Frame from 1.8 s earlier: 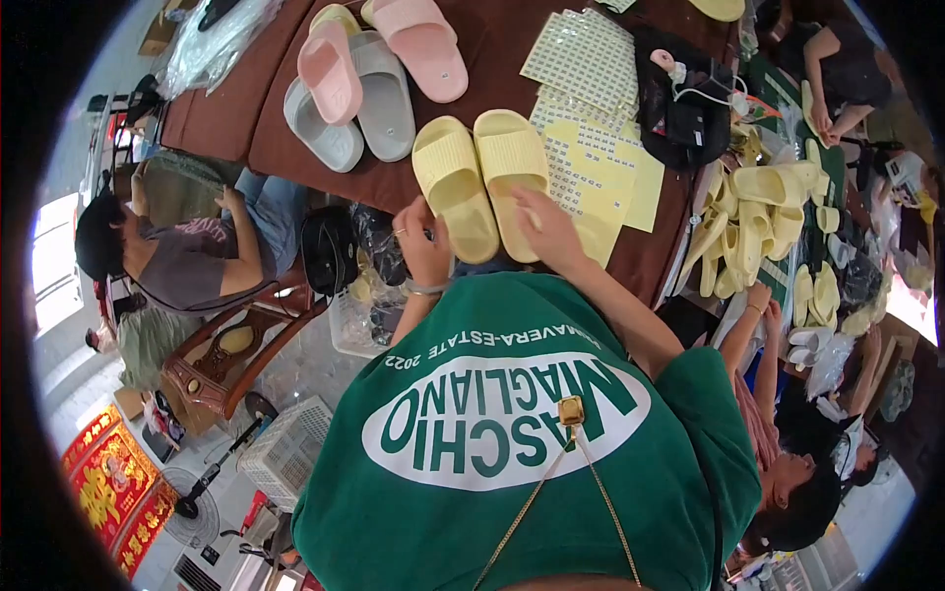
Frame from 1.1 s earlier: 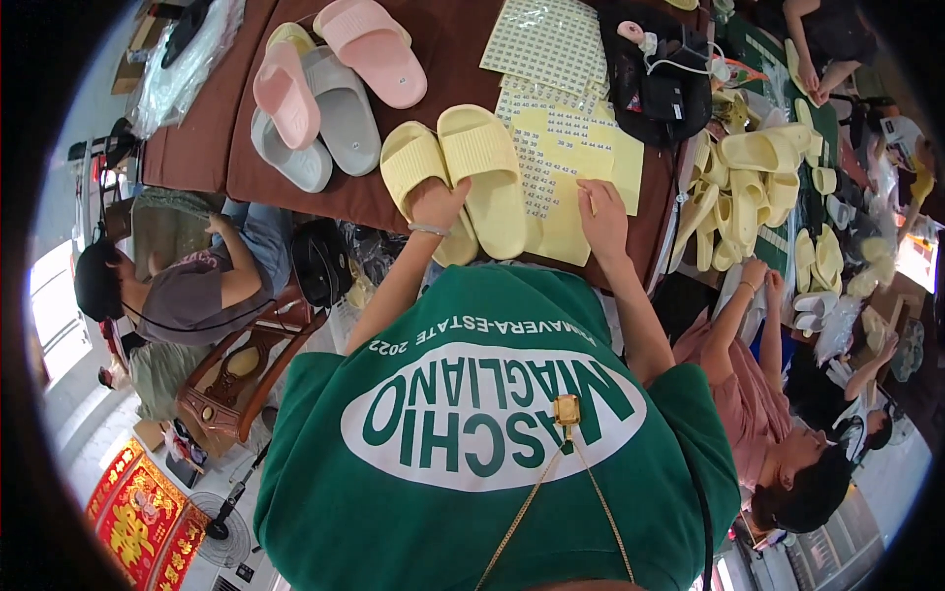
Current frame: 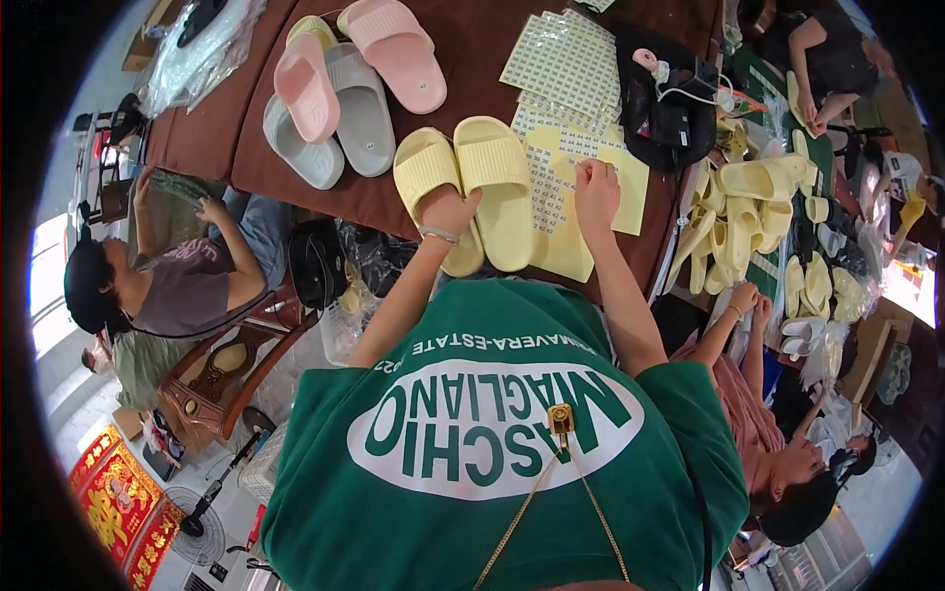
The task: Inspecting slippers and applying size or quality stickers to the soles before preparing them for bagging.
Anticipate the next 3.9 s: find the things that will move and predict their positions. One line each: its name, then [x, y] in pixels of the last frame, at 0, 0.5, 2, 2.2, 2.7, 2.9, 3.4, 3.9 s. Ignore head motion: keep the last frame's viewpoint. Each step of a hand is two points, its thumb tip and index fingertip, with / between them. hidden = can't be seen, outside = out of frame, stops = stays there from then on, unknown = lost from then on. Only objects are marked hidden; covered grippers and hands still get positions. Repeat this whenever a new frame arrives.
pair of yellow slippers: [465, 192] [464, 193] [454, 193] [453, 195] [454, 193] [451, 188] [453, 188] outside
left hand: [480, 190]/[455, 201] [480, 192]/[454, 202] [483, 189]/[459, 203] [485, 188]/[461, 203] [483, 189]/[459, 203] [482, 187]/[458, 202] [481, 194]/[460, 208] [356, 65]/[340, 77]
right hand: [579, 169]/[586, 167] [579, 168]/[584, 167] [524, 241]/[528, 234] [517, 244]/[521, 238] [523, 236]/[521, 231] [517, 238]/[520, 230] [518, 242]/[519, 236] [543, 232]/[546, 216]

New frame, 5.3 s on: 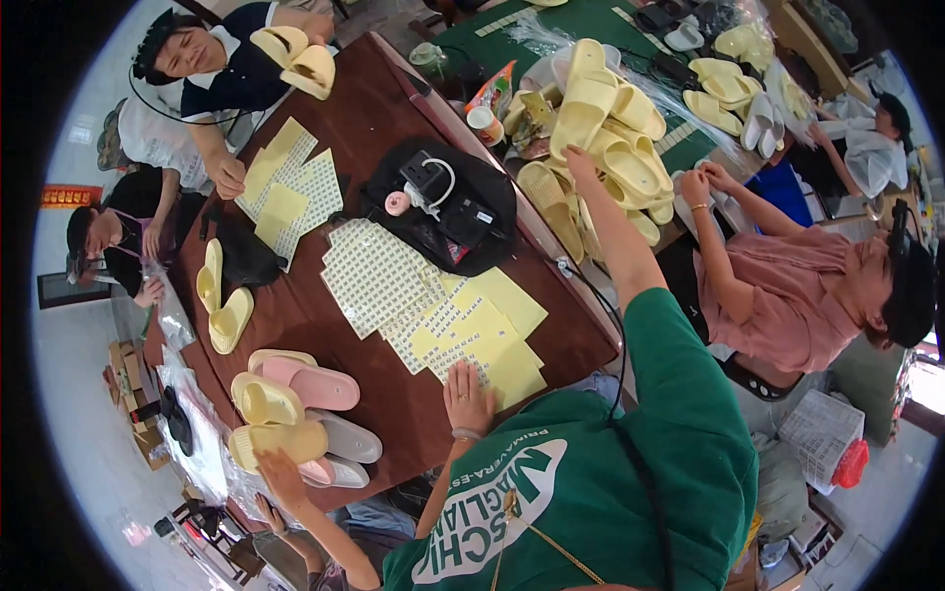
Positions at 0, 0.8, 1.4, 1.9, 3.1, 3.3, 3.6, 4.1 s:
pair of yellow slippers: [588, 106] [653, 104] [548, 321] [443, 411] [440, 394] [435, 404] stops
left hand: [490, 393]/[469, 367] [489, 389]/[466, 363] [483, 397]/[431, 379] [475, 399]/[471, 369] [419, 431]/[418, 438] [425, 437]/[420, 445] [445, 429]/[426, 433] [445, 396]/[415, 406]
right hand: [558, 151]/[563, 146] [643, 165]/[656, 144] [521, 385]/[511, 365] [475, 482]/[448, 456] [469, 355]/[475, 336] [466, 379]/[465, 361] [554, 377]/[563, 370] [649, 374]/[660, 376]

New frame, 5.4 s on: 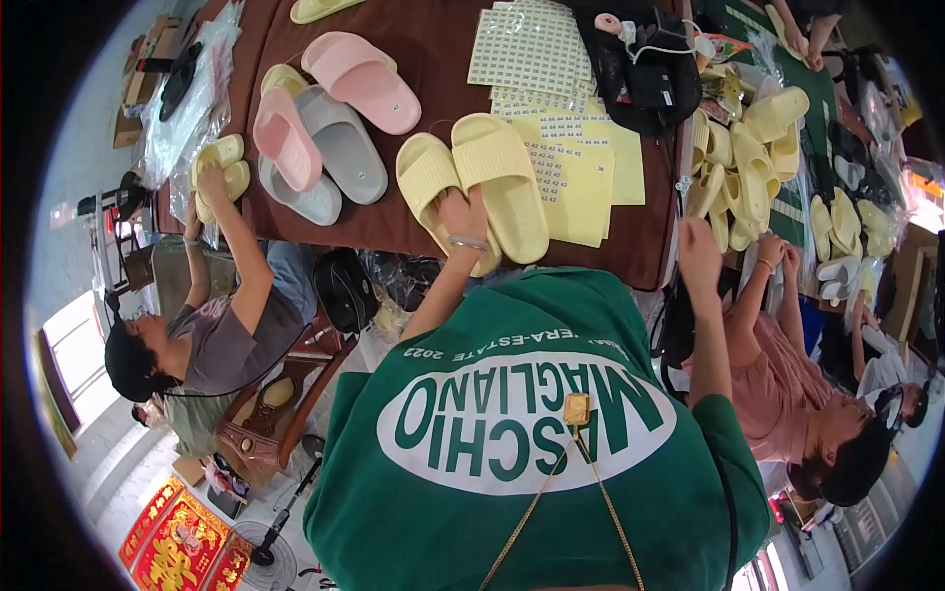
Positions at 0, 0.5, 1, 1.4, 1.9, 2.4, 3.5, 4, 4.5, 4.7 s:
pair of yellow slippers: [474, 192] [420, 212] [424, 221] [415, 206] [459, 194] stops
left hand: [474, 185]/[456, 184] [372, 220]/[382, 200] [364, 227]/[372, 209] [397, 204]/[405, 192] [472, 193]/[439, 197] stops
right hand: [679, 228]/[682, 227] [563, 243]/[557, 211] [571, 245]/[560, 212] [572, 249]/[563, 223] [581, 259]/[568, 229] [577, 247]/[573, 217] [561, 188]/[561, 179] [573, 152]/[576, 146] [562, 152]/[567, 149] [563, 152]/[567, 148]

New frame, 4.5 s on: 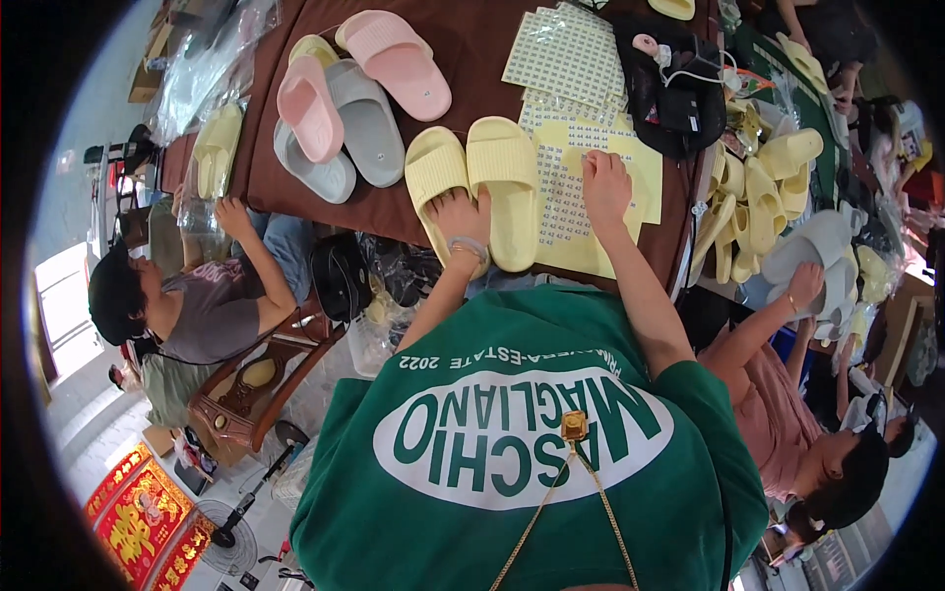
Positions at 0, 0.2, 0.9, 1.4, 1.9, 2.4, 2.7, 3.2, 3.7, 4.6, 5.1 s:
right hand: [586, 162]/[591, 160] [587, 163]/[591, 159] [584, 163]/[588, 159] [586, 163]/[590, 159] [587, 164]/[590, 160] [587, 163]/[591, 161] [571, 171]/[575, 169] stops

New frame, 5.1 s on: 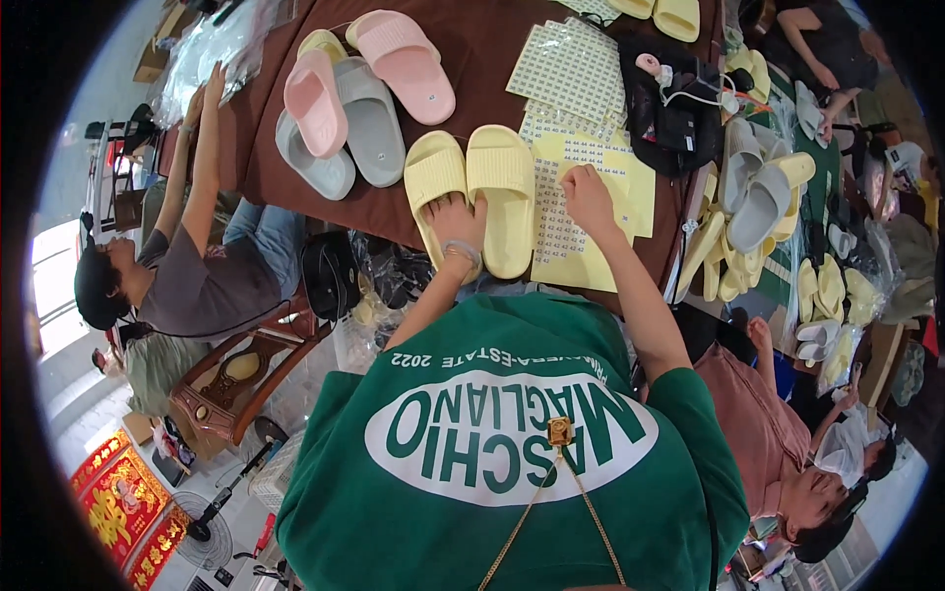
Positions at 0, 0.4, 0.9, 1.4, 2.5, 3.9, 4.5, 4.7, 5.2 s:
pair of yellow slippers: [471, 201] [465, 202] [463, 204] [464, 204] [526, 172] [310, 46] [220, 205] stops
pink slipper: [402, 65] [402, 65] [402, 65] [402, 65] [402, 65] [402, 65] [402, 65] [389, 38] [354, 42]
left hand: [480, 196]/[454, 192] [480, 196]/[456, 191] [482, 195]/[458, 192] [481, 194]/[456, 189] [459, 175]/[468, 168] [325, 61]/[306, 59] [451, 152]/[454, 120] [387, 124]/[390, 100] [518, 204]/[532, 173]
right hand: [565, 186]/[569, 183] [523, 240]/[526, 234] [514, 245]/[517, 236] [512, 246]/[515, 235] [563, 253]/[575, 220] [569, 254]/[578, 221] [572, 254]/[581, 222] [570, 254]/[581, 222] [593, 246]/[601, 217]

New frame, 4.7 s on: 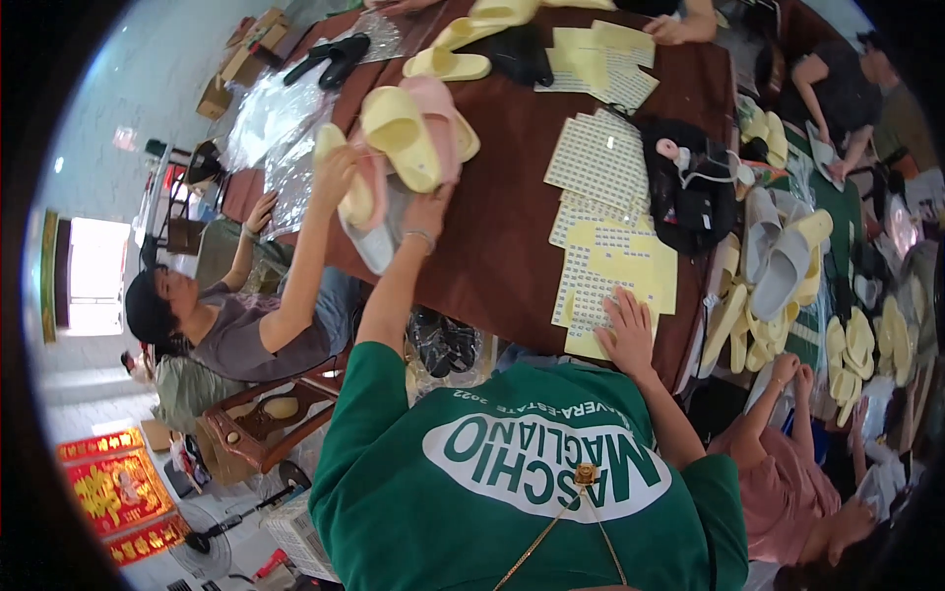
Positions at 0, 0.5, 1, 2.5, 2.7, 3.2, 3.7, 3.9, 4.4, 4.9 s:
pair of yellow slippers: hidden [735, 318] [727, 308] [763, 304] [797, 318] [727, 260] [534, 268] [516, 272] [514, 271] [522, 265]
pink slipper: [440, 130] [408, 128] stops
left hand: [438, 207]/[442, 186] [553, 285]/[565, 256] [566, 323]/[585, 299] [568, 323]/[583, 292] [572, 324]/[581, 288] [631, 296]/[621, 241] [493, 281]/[493, 271] [487, 294]/[455, 279] [519, 280]/[484, 263] [549, 294]/[505, 263]
right hand: [599, 330]/[608, 300] [618, 321]/[625, 295] [702, 332]/[707, 329] [758, 353]/[768, 339] [784, 368]/[796, 355] [752, 342]/[767, 322] [593, 289]/[592, 268] [583, 289]/[579, 273] [565, 305]/[567, 300] [565, 305]/[566, 298]

